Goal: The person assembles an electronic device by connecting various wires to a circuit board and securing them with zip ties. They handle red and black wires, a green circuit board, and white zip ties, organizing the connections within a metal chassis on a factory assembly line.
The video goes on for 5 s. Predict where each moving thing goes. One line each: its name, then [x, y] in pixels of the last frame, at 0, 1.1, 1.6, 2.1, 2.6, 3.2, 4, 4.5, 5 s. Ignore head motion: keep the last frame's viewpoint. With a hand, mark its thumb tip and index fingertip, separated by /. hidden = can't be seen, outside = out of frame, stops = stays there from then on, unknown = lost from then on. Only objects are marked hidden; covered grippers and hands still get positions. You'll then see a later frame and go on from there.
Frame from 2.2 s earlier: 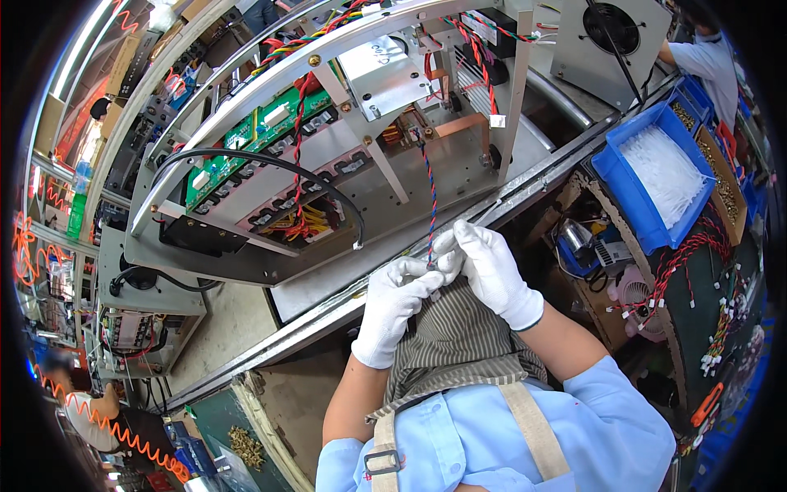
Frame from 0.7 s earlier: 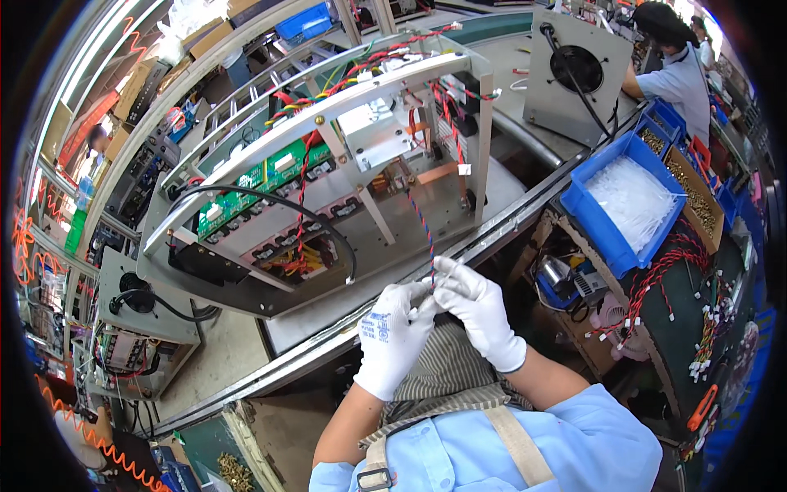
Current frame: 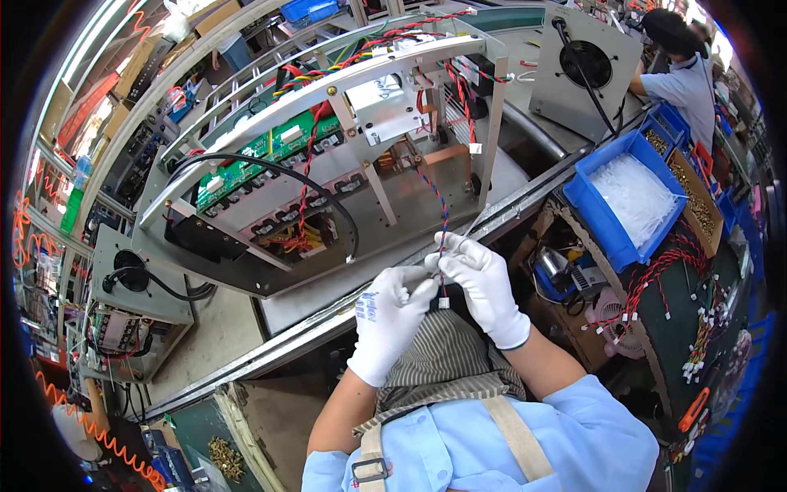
red and blue twisted wire: [443, 215] [432, 214] [432, 212] [432, 213] [431, 205] [417, 221] stops
white zip tie: hidden hidden hidden hidden hidden hidden hidden [335, 288] [352, 274]
left hand: [426, 281]/[419, 278] [443, 292]/[448, 285] [441, 280]/[428, 252] [438, 284]/[433, 272] [441, 296]/[441, 284] [373, 306]/[390, 294] [352, 326]/[365, 318] [290, 308]/[294, 285] [279, 295]/[271, 278]
right hand: [444, 261]/[438, 239] [442, 275]/[437, 250] [439, 275]/[434, 245] [442, 282]/[432, 258] [432, 296]/[424, 274] [495, 248]/[497, 211] [327, 337]/[325, 329] [380, 237]/[372, 240] [388, 242]/[375, 236]

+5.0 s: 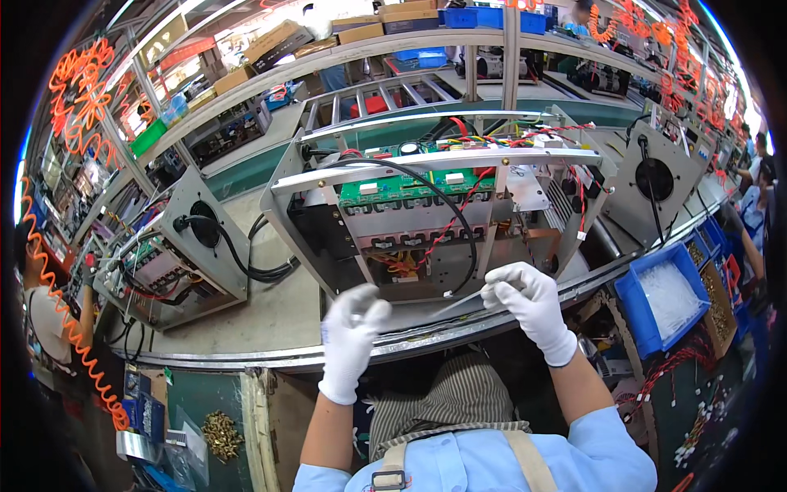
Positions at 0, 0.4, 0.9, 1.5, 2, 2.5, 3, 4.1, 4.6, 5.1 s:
white zip tie: [457, 304] [440, 276] [416, 238] [386, 193] [387, 212] [388, 233] [392, 225] [394, 179] [381, 167] [389, 163]
thin black cable with white connector: [437, 193] [437, 193] [441, 125] [375, 152] hidden hidden hidden hidden hidden hidden
red and black twisted wire: [455, 215] [455, 215] [381, 195] hidden hidden hidden hidden hidden hidden hidden
left hand: [383, 303]/[375, 286] [404, 314]/[409, 303] [379, 212]/[388, 215] [370, 209]/[372, 202] [363, 198]/[360, 188] [353, 186]/[366, 181] [344, 176]/[359, 171] [398, 188]/[406, 187] [382, 173]/[392, 170] [389, 179]/[397, 183]
right hand: [496, 286]/[487, 279] [490, 270]/[493, 241] [488, 120]/[457, 109] [410, 147]/[398, 146] [401, 192]/[412, 163] [399, 189]/[401, 170] [457, 140]/[467, 135] [400, 171]/[387, 162] [399, 171]/[382, 152] [403, 170]/[380, 155]

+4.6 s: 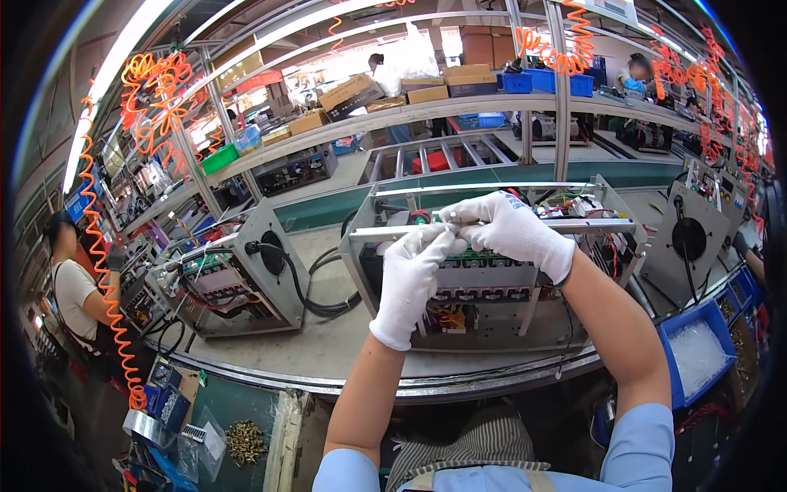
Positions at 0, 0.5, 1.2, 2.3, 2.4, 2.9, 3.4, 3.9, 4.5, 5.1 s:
white zip tie: [445, 230] [452, 227] [452, 245] [457, 269] stops
white zip tie: hidden hidden hidden hidden hidden [471, 318] [437, 312] [431, 314] [420, 319] [422, 321]
left hand: [446, 236]/[454, 234] [451, 241]/[457, 245] [455, 256]/[457, 258] [434, 370]/[432, 355] [440, 376]/[437, 370] [432, 316]/[423, 331] [420, 320]/[422, 322] [414, 315]/[426, 317] [416, 331]/[418, 317] [415, 326]/[416, 323]
right hand: [460, 235]/[447, 217] [463, 235]/[445, 219] [468, 237]/[448, 222] [475, 366]/[468, 358] [466, 369]/[458, 358] [505, 335]/[501, 332] [460, 320]/[460, 317] [451, 315]/[451, 312] [429, 325]/[426, 317] [430, 327]/[429, 318]

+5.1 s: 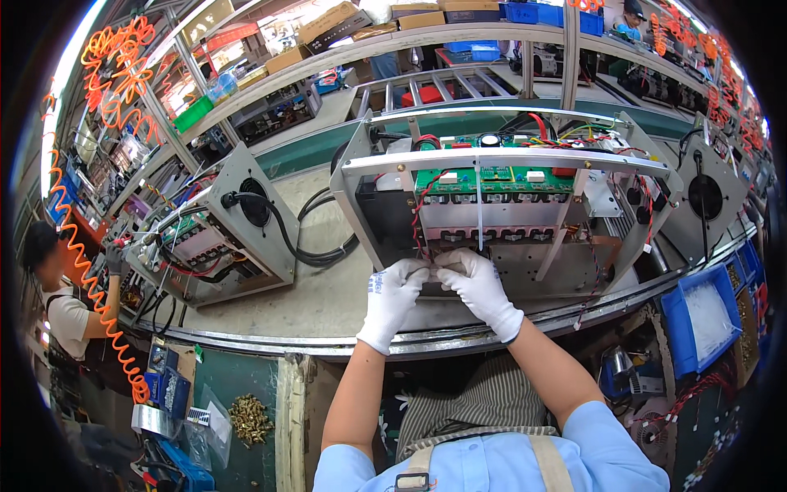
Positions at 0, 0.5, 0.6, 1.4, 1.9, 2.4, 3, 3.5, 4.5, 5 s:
white zip tie: [433, 268] [433, 268] [430, 272] [455, 279] stops
white zip tie: hidden hidden hidden hidden hidden [490, 305] [446, 261] [456, 257] [448, 251] [445, 261]
left hand: [422, 273]/[422, 269] [427, 270]/[418, 262] [421, 263]/[411, 258] [448, 273]/[444, 268] [472, 326]/[457, 266] [439, 305]/[436, 288] [435, 274]/[435, 271] [447, 265]/[451, 270] [445, 263]/[449, 267] [436, 264]/[435, 258]
right hand: [439, 273]/[437, 262] [440, 282]/[436, 273] [437, 298]/[432, 291] [474, 290]/[478, 264] [462, 327]/[461, 310] [510, 298]/[507, 301] [457, 269]/[468, 250] [455, 286]/[467, 251] [454, 282]/[445, 272] [455, 266]/[449, 264]

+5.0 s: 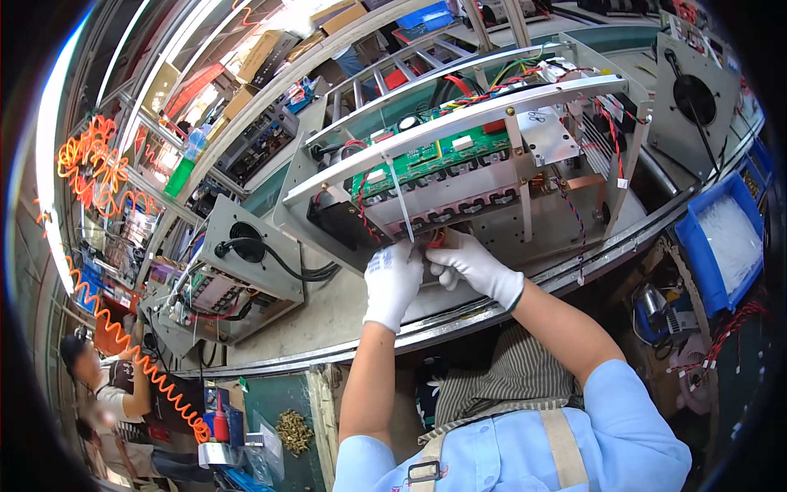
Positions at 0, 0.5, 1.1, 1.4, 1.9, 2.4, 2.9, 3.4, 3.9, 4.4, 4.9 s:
white zip tie: [418, 250] [433, 245] [450, 240] [442, 244] [437, 248] [437, 248] [449, 262] stops
white zip tie: hidden hidden hidden hidden hidden hidden hidden [556, 235] [582, 206] hidden hidden
left hand: [415, 253]/[415, 246] [421, 248]/[423, 238] [441, 246]/[438, 233] [430, 254]/[432, 244] [433, 257]/[429, 248] [440, 247]/[426, 241] [437, 262]/[431, 249] [510, 305]/[513, 290] [492, 330]/[496, 319] [447, 330]/[449, 315] [370, 306]/[346, 284]
right hand: [431, 251]/[428, 250] [448, 239]/[441, 234] [454, 242]/[452, 238] [453, 244]/[450, 240] [444, 253]/[445, 249] [452, 254]/[447, 253] [518, 267]/[510, 265] [580, 245]/[579, 233] [591, 196]/[593, 171] [584, 177]/[578, 146] [588, 204]/[588, 167]

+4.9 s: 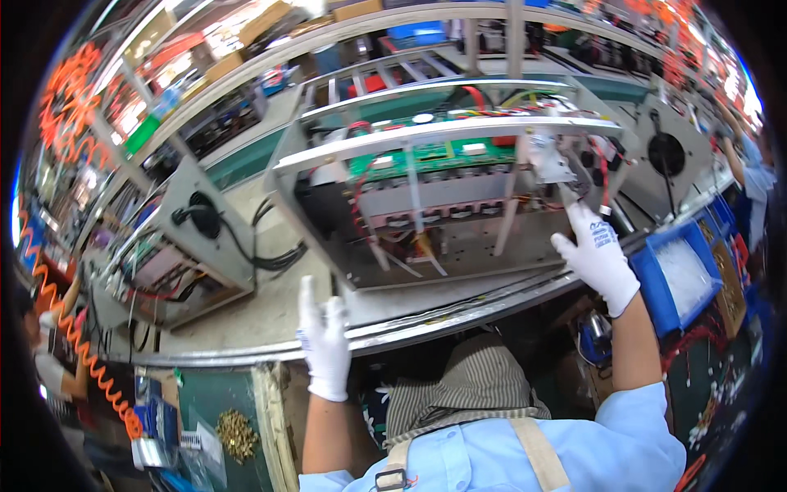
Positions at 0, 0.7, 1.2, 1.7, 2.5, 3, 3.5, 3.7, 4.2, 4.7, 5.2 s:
metal chassis with green circuit board: [445, 187] [419, 174] [432, 189] [329, 205] [359, 194] [448, 180] [427, 177] stops
thick black power cable: hidden hidden hidden [458, 214] [458, 214] [458, 214] [458, 214] [458, 214] [461, 151] [452, 163] [452, 163]
left hand: [334, 304]/[309, 279] [311, 170]/[303, 173] [409, 322]/[412, 304] [228, 316]/[226, 297] [349, 287]/[331, 252] [296, 226]/[263, 195] [255, 198]/[236, 175] [370, 256]/[367, 220] [400, 180]/[380, 168] [469, 284]/[464, 268] [456, 328]/[450, 312]
right hand: [561, 227]/[566, 194] [546, 163]/[531, 154] [510, 277]/[516, 243] [467, 213]/[457, 203] [458, 104]/[455, 96] [586, 161]/[590, 152] [593, 169]/[590, 148] [594, 124]/[588, 108] [605, 106]/[597, 130] [553, 245]/[549, 220] [516, 304]/[512, 292]

